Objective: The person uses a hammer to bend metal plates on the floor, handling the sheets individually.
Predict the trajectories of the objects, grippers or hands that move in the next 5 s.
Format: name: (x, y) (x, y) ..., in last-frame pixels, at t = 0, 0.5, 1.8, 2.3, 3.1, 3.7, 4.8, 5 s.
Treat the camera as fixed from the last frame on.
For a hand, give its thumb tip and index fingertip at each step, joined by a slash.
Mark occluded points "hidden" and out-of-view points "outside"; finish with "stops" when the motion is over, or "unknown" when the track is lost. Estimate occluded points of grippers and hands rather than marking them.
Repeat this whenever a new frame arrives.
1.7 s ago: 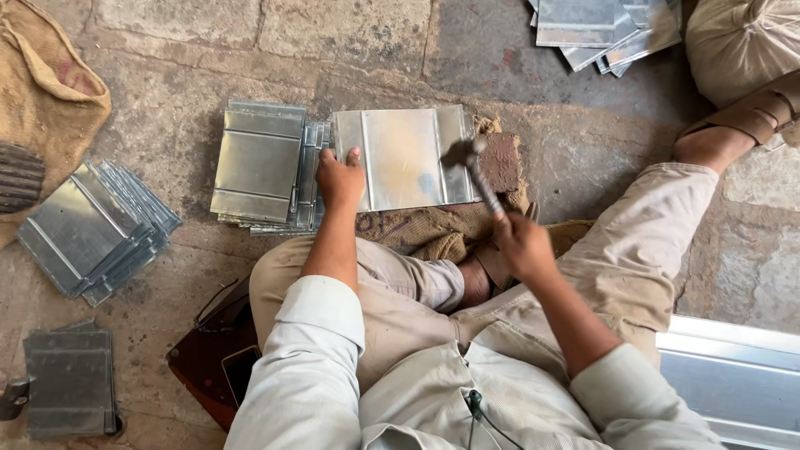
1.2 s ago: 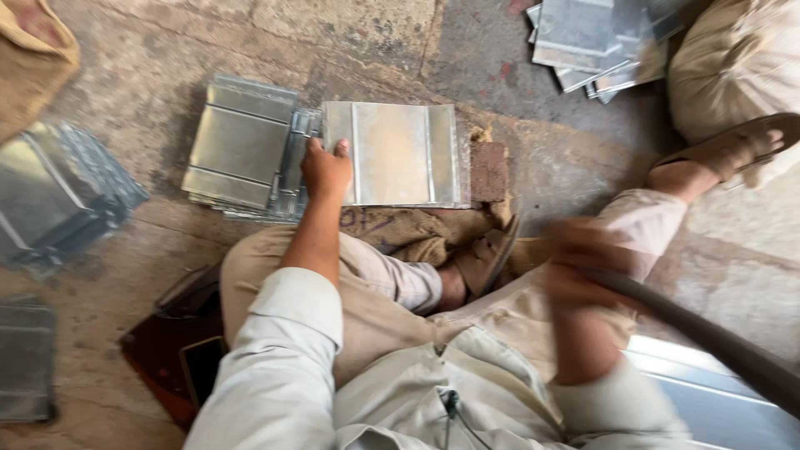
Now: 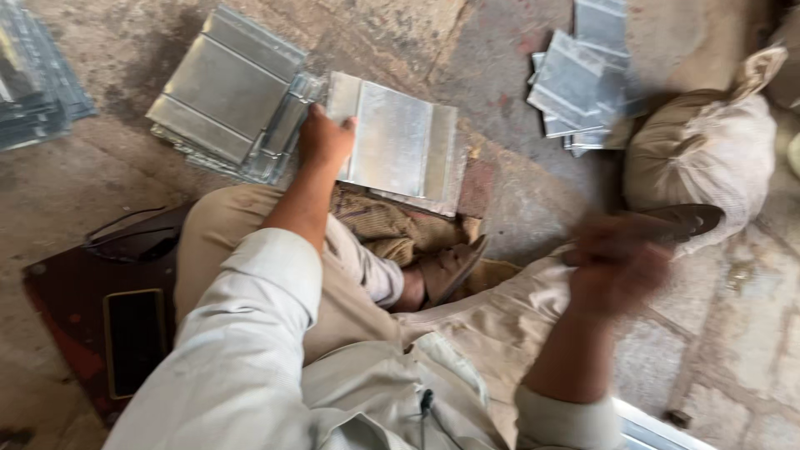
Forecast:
ball-peen hammer: (650, 235) (450, 205) (481, 164) (494, 160) (486, 141) (471, 211) (573, 184) (510, 192)
ridged silver metal sheet: (390, 139) (395, 131) (392, 143) (394, 145) (390, 152) (382, 153) (378, 164) (382, 165)
left hand: (354, 117)/(321, 104) (358, 114)/(322, 102) (359, 118)/(330, 107) (362, 119)/(331, 110) (358, 128)/(328, 117) (345, 127)/(326, 115) (351, 140)/(334, 106) (352, 141)/(337, 105)
right hand: (635, 248)/(622, 242) (460, 249)/(466, 260) (472, 214)/(472, 226) (480, 196)/(478, 205) (475, 179)/(475, 191) (463, 238)/(451, 251) (549, 204)/(568, 194) (502, 204)/(512, 197)

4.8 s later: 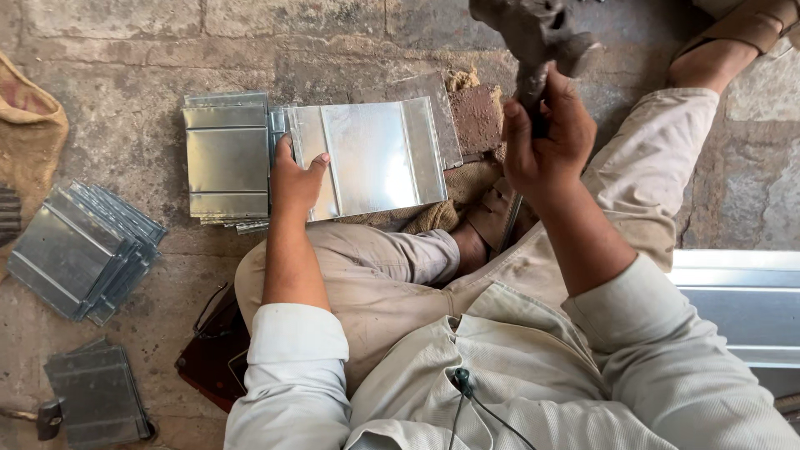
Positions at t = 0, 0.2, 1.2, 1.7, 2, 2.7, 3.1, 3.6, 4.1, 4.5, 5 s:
ball-peen hammer: (530, 75) (483, 116) (456, 121) (458, 132) (478, 124) (468, 115) (456, 124) (459, 127) (460, 129) (464, 158) (508, 182)
ridged silver metal sheet: (365, 157) (367, 157) (361, 151) (366, 155) (364, 152) (355, 148) stops
left hand: (326, 155)/(296, 135) (326, 156)/(297, 133) (319, 152)/(291, 128) (320, 151)/(295, 130) (318, 151)/(295, 132) (306, 150)/(286, 134) (306, 149)/(284, 135) (306, 149)/(281, 134) stops
right hand: (516, 113)/(531, 90) (483, 134)/(487, 121) (462, 132)/(466, 117) (461, 144)/(468, 143) (471, 137)/(474, 137) (476, 143)/(482, 132) (465, 149)/(469, 147) (469, 151)/(475, 143) (470, 159)/(475, 148) (470, 173)/(478, 163) (504, 171)/(496, 190)

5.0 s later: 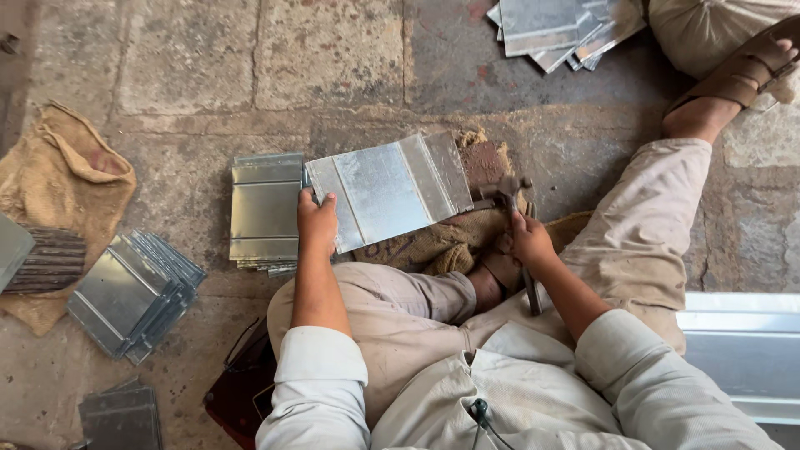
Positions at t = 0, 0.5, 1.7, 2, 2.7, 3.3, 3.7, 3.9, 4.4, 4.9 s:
ball-peen hammer: (518, 222) (520, 223) (461, 138) (595, 58) (578, 52) (525, 37) (523, 134) (474, 120) (539, 158) (691, 120)
ridged silver metal sheet: (381, 191) (397, 185) (397, 192) (397, 195) (398, 192) (400, 194) (414, 193) (408, 190) (398, 192) (399, 190)
left hand: (332, 191)/(321, 183) (336, 220)/(326, 193) (380, 189)/(323, 177) (378, 189)/(323, 178) (378, 188)/(325, 178) (376, 188)/(322, 179) (388, 190)/(335, 180) (380, 191)/(332, 184) stops
right hand: (513, 212)/(507, 230) (524, 216)/(511, 233) (467, 166)/(472, 174) (563, 84)/(548, 76) (591, 72)/(551, 82) (520, 99)/(509, 113) (503, 175)/(505, 187) (487, 155)/(494, 169) (490, 187)/(493, 193) (647, 138)/(617, 137)

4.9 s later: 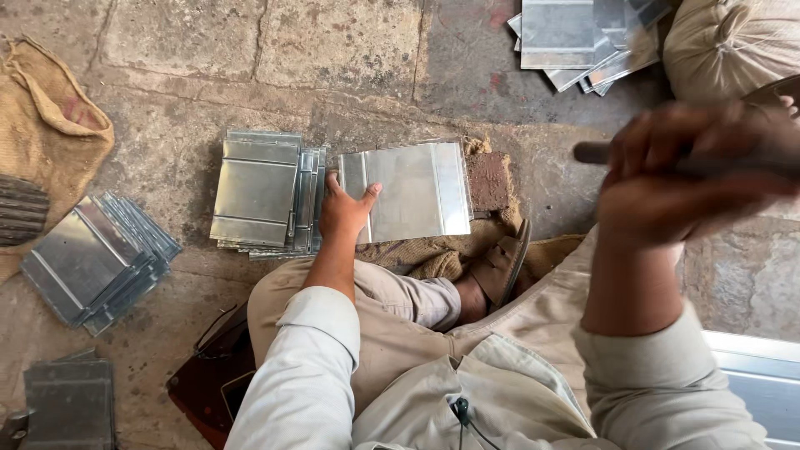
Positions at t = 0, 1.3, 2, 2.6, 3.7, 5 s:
ball-peen hammer: (738, 162) (722, 144) (707, 154) (555, 88) (500, 199) (592, 226)
right hand: (692, 174)/(657, 169) (686, 190)/(651, 156) (697, 187)/(657, 172) (562, 168)/(556, 180) (515, 224)/(510, 226) (533, 234)/(524, 218)

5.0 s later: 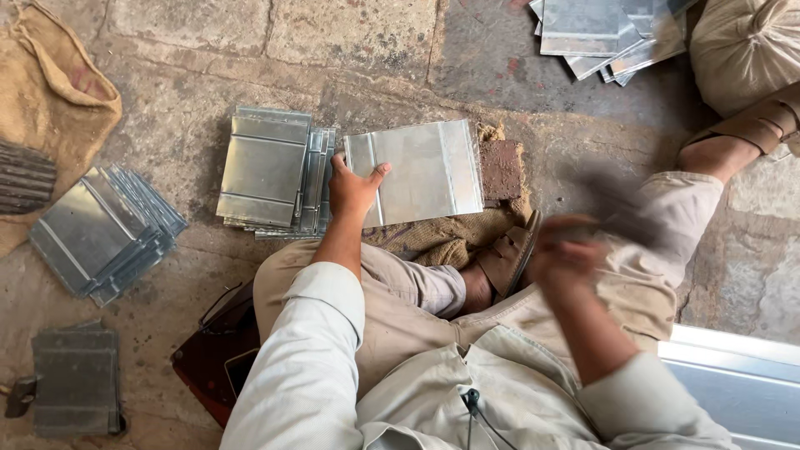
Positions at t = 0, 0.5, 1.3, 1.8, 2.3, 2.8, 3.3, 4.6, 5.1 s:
ball-peen hammer: (606, 219) (737, 146) (739, 236) (578, 91) (483, 179) (506, 212) (708, 216) (482, 203) (532, 142)
ridged silver metal sheet: (412, 172) (411, 173) (412, 171) (409, 171) (405, 167) (403, 167) (401, 163) (395, 159) (407, 174)
left hand: (389, 168)/(343, 159) (387, 168)/(339, 159) (386, 164)/(338, 158) (379, 164)/(331, 161) (375, 161)/(331, 161) (370, 161)/(328, 161) (364, 156)/(328, 159) (363, 157)/(327, 157) (376, 163)/(339, 158)
right hand: (544, 227)/(535, 209) (668, 199)/(645, 185) (603, 226)/(590, 205) (588, 186)/(579, 168) (510, 221)/(513, 210) (511, 235)/(513, 222) (594, 240)/(578, 215) (501, 239)/(509, 231) (520, 183)/(515, 178)

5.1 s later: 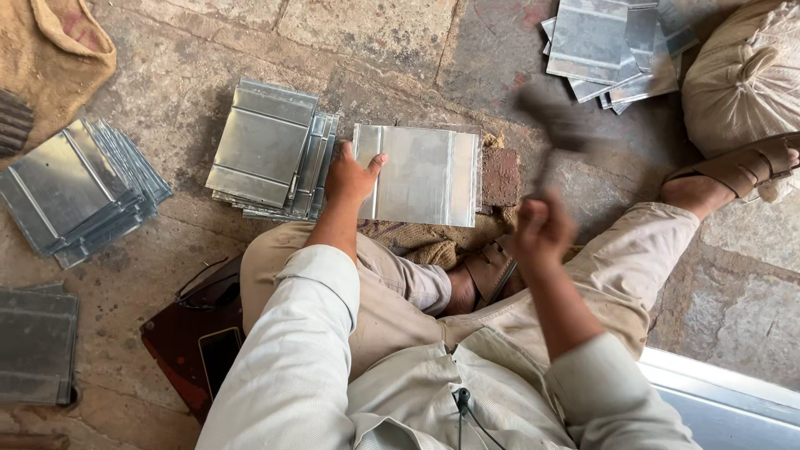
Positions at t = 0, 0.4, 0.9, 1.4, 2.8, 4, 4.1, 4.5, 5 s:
ball-peen hammer: (549, 162) (491, 144) (523, 199) (515, 204) (522, 216) (524, 213) (532, 209) (537, 203) (799, 131)
ridged silver metal sheet: (414, 175) (409, 178) (410, 167) (398, 166) (381, 155) (415, 169) (418, 163) (427, 162) (431, 166)
left hand: (386, 159)/(349, 147) (384, 160)/(345, 145) (358, 153)/(344, 150) (346, 164)/(344, 178) (342, 132)/(331, 115) (348, 144)/(337, 145) (345, 144)/(331, 143) (390, 153)/(357, 126) (401, 162)/(363, 128)
right hand: (531, 200)/(525, 194) (490, 187)/(490, 184) (525, 223)/(513, 233) (515, 229)/(503, 232) (511, 243)/(506, 249) (535, 223)/(524, 226) (539, 217)/(526, 221) (534, 208)/(529, 215) (701, 146)/(724, 116)

